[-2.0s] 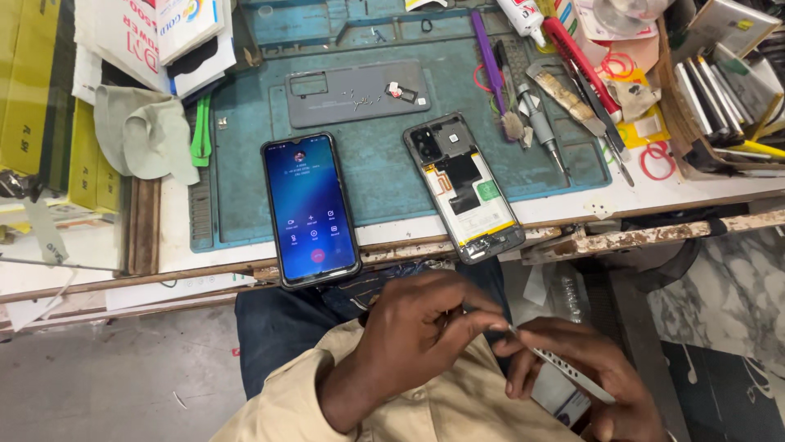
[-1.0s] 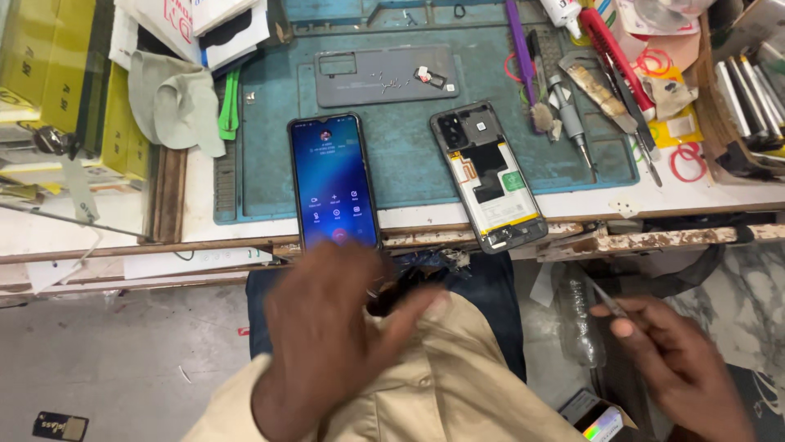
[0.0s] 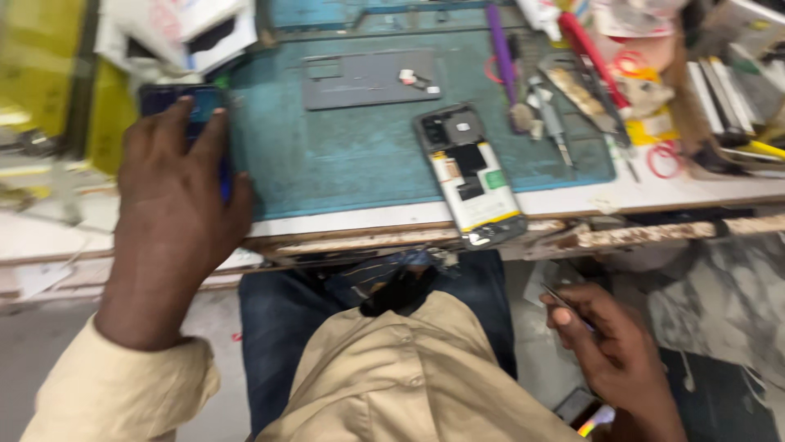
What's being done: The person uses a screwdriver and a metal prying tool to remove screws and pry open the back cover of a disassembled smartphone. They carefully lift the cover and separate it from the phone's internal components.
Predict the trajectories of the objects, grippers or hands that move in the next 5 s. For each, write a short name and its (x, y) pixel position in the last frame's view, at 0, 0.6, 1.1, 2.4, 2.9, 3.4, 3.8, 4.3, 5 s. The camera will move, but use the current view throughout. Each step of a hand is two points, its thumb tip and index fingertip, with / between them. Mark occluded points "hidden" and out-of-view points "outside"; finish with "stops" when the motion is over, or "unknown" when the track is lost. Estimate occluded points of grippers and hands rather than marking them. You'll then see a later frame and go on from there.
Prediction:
intact smartphone in black case: (186, 135) (193, 168) stops
opened smartphone with exposed battery: (469, 176) (469, 176) (469, 176) (440, 241) (429, 252) (386, 269) (364, 263) (360, 269) (366, 267)
perforated metal tweezers: (572, 312) (471, 339) hidden hidden (529, 310) (513, 289) (497, 270) (480, 272) (510, 259)
left hand: (240, 179)/(217, 112) (440, 343)/(421, 333) (366, 292)/(344, 301) (431, 245)/(433, 216) (437, 272)/(446, 254) (433, 294)/(453, 258) (414, 272)/(433, 239) (417, 278)/(432, 241) (419, 279)/(435, 243)
right hand: (559, 314)/(550, 303) (464, 347)/(462, 328) (553, 304)/(551, 301) (485, 298)/(482, 291) (491, 307)/(482, 299) (472, 309)/(478, 310) (495, 279)/(487, 247) (482, 280)/(483, 257) (502, 268)/(503, 252)

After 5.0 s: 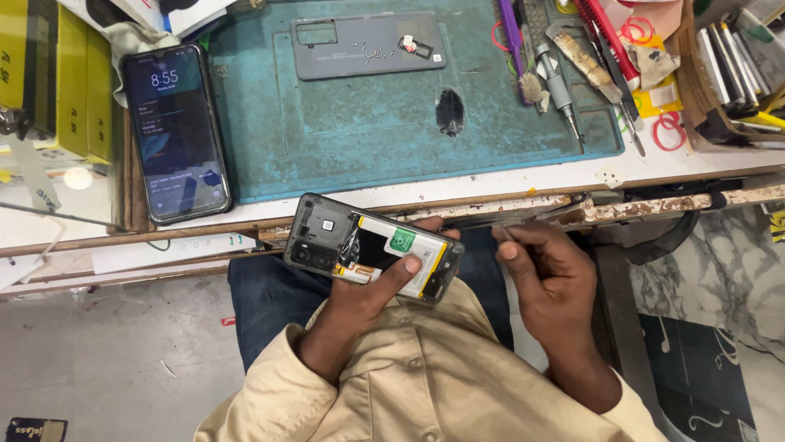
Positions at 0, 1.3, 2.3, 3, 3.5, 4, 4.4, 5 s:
opened smartphone with exposed battery: (373, 249) (381, 318) (385, 327) (388, 327) (397, 333) (372, 309) (381, 264) (391, 241)
perforated metal tweezers: (509, 236) hidden (488, 399) (503, 386) (482, 368) (492, 348) (501, 331) (514, 305)
left hand: (419, 258)/(433, 222) (417, 351)/(429, 323) (418, 367)/(434, 342) (432, 364)/(445, 334) (440, 371)/(438, 344) (418, 331)/(436, 302) (423, 276)/(437, 244) (435, 242)/(443, 203)
right hand: (501, 244)/(502, 229) (499, 331)/(495, 319) (458, 399)/(457, 369) (467, 371)/(467, 350) (462, 358)/(478, 345) (522, 322)/(525, 333) (484, 318)/(481, 310) (460, 308)/(452, 274)

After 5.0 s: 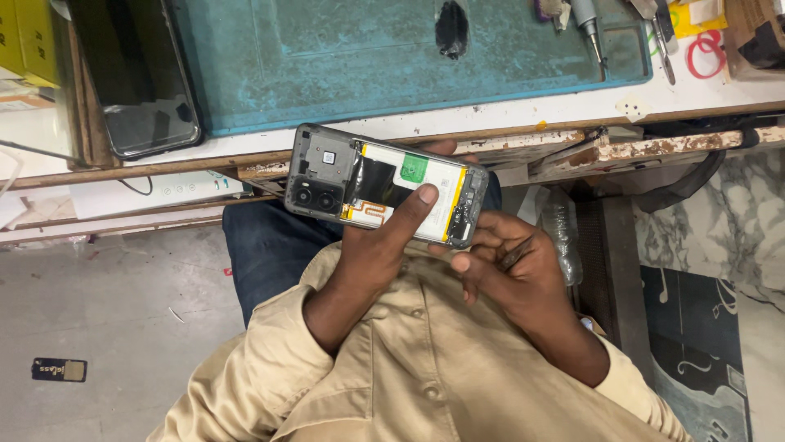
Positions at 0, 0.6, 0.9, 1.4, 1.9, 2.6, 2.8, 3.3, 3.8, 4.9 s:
opened smartphone with exposed battery: (386, 185) (395, 185) (395, 184) (431, 264) (440, 276) (431, 267) (432, 268) (433, 270) (448, 269) (445, 263)
perforated metal tweezers: (515, 254) (535, 245) (532, 249) (570, 234) (536, 228) (490, 219) (487, 217) (507, 212) (519, 237) (543, 193)
left hand: (434, 187)/(444, 146) (440, 186)/(448, 148) (439, 187)/(450, 146) (429, 245)/(441, 156) (452, 221)/(484, 206) (439, 215)/(470, 200) (441, 215)/(469, 202) (442, 216)/(471, 204) (468, 238)/(478, 205) (449, 206)/(480, 185)
right hand: (459, 257)/(452, 223) (492, 233)/(461, 215) (479, 243)/(471, 213) (508, 231)/(490, 196) (520, 206)/(524, 170) (500, 229)/(498, 201) (500, 227)/(496, 206) (501, 222)/(508, 204) (490, 225)/(497, 218) (534, 205)/(554, 176)

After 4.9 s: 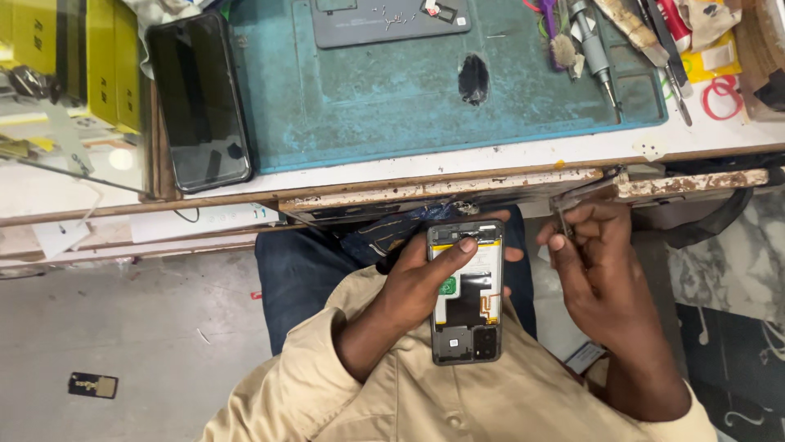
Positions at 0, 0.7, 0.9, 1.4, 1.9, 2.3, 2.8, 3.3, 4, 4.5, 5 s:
opened smartphone with exposed battery: (466, 292) (455, 295) (458, 296) (471, 301) (470, 306) (474, 313) (476, 313) (479, 314) stops
perforated metal tweezers: (564, 226) (582, 266) (575, 270) (575, 278) (583, 281) (585, 277) (591, 281) (576, 277) (592, 280) (574, 291) (581, 282)
left hand: (471, 237)/(501, 217) (462, 239)/(493, 214) (465, 238)/(496, 214) (490, 246)/(515, 233) (497, 249)/(527, 242) (507, 261)/(529, 268) (509, 260)/(531, 272) (514, 262)/(535, 271) (515, 268)/(529, 277) (515, 272)/(529, 284) (511, 275)/(533, 278)
right hand: (556, 237)/(575, 210) (542, 249)/(545, 225) (528, 253)/(538, 231) (518, 258)/(533, 247) (525, 263)/(540, 254) (528, 262)/(540, 255) (535, 266)/(548, 261) (520, 257)/(537, 256) (527, 262)/(546, 262) (515, 265)/(536, 266) (525, 265)/(539, 262)

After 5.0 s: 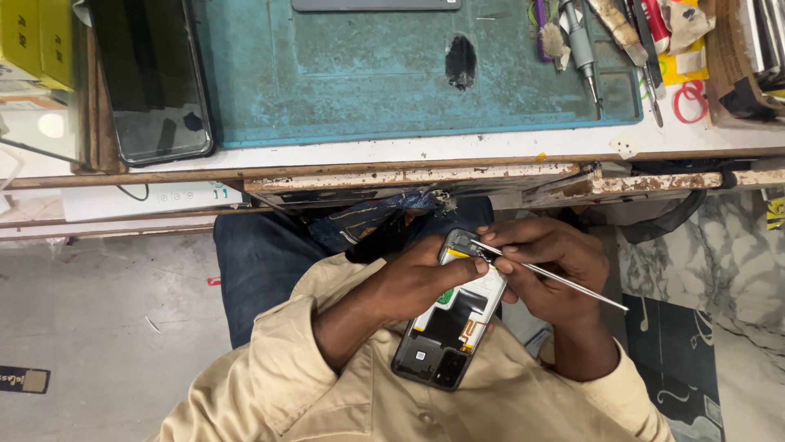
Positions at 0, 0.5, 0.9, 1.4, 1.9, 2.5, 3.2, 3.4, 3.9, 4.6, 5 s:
opened smartphone with exposed battery: (450, 309) (446, 314) (444, 315) (441, 311) (438, 310) (441, 320) (436, 317) (440, 320) (426, 310) (429, 267) (440, 217)
perforated metal tweezers: (549, 275) (535, 290) (521, 290) (525, 293) (530, 291) (522, 296) (566, 269) (551, 288) (521, 318) (573, 300) (524, 297)
left hand: (483, 267)/(503, 270) (485, 277)/(493, 270) (478, 282)/(484, 270) (476, 278)/(489, 269) (477, 273)/(487, 263) (469, 284)/(478, 284) (461, 278)/(491, 242) (463, 280)/(493, 230) (447, 269)/(469, 245) (401, 186)/(461, 200) (380, 143)/(457, 134)
right hand: (497, 257)/(511, 255) (481, 261)/(507, 268) (466, 258)/(488, 260) (472, 256)/(493, 257) (475, 261)/(503, 263) (464, 263)/(488, 267) (517, 245)/(535, 242) (508, 250)/(521, 244) (486, 280)/(491, 271) (527, 269)/(513, 247) (461, 286)/(467, 257)

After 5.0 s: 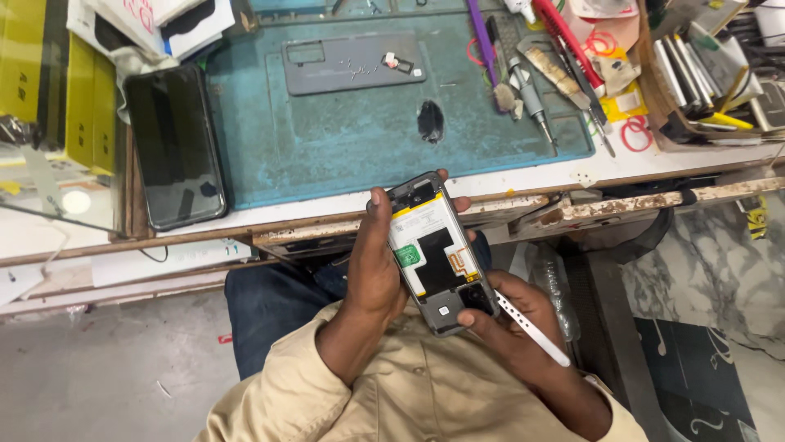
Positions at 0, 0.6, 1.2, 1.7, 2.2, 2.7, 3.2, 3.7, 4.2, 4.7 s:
opened smartphone with exposed battery: (434, 253) (468, 260) (497, 252) (497, 246) (511, 242) (491, 252) (393, 181) (417, 159) (450, 154) (434, 169)
perforated metal tweezers: (525, 324) (583, 330) (625, 308) (632, 311) (639, 304) (619, 291) (577, 81) (573, 87) (567, 96) (559, 106)
gray precision screwdriver: (531, 101) (531, 101) (531, 101) (531, 101) (531, 101) (531, 101) (531, 101) (531, 101) (531, 72) (425, 104)
left hand: (371, 191)/(440, 177) (387, 209)/(415, 196) (397, 232)/(421, 200) (397, 243)/(421, 201) (419, 250)/(438, 204) (429, 245)/(440, 217) (344, 190)/(349, 161) (381, 196)/(342, 117) (409, 206)/(377, 125) (380, 178)/(361, 180)
right hand: (462, 319)/(466, 290) (510, 300)/(513, 276) (568, 274)/(560, 248) (603, 259)/(562, 242) (613, 250)/(576, 237) (581, 237)/(552, 216) (559, 112)/(596, 131) (533, 119)/(537, 77) (514, 103)/(538, 60) (429, 146)/(454, 65)

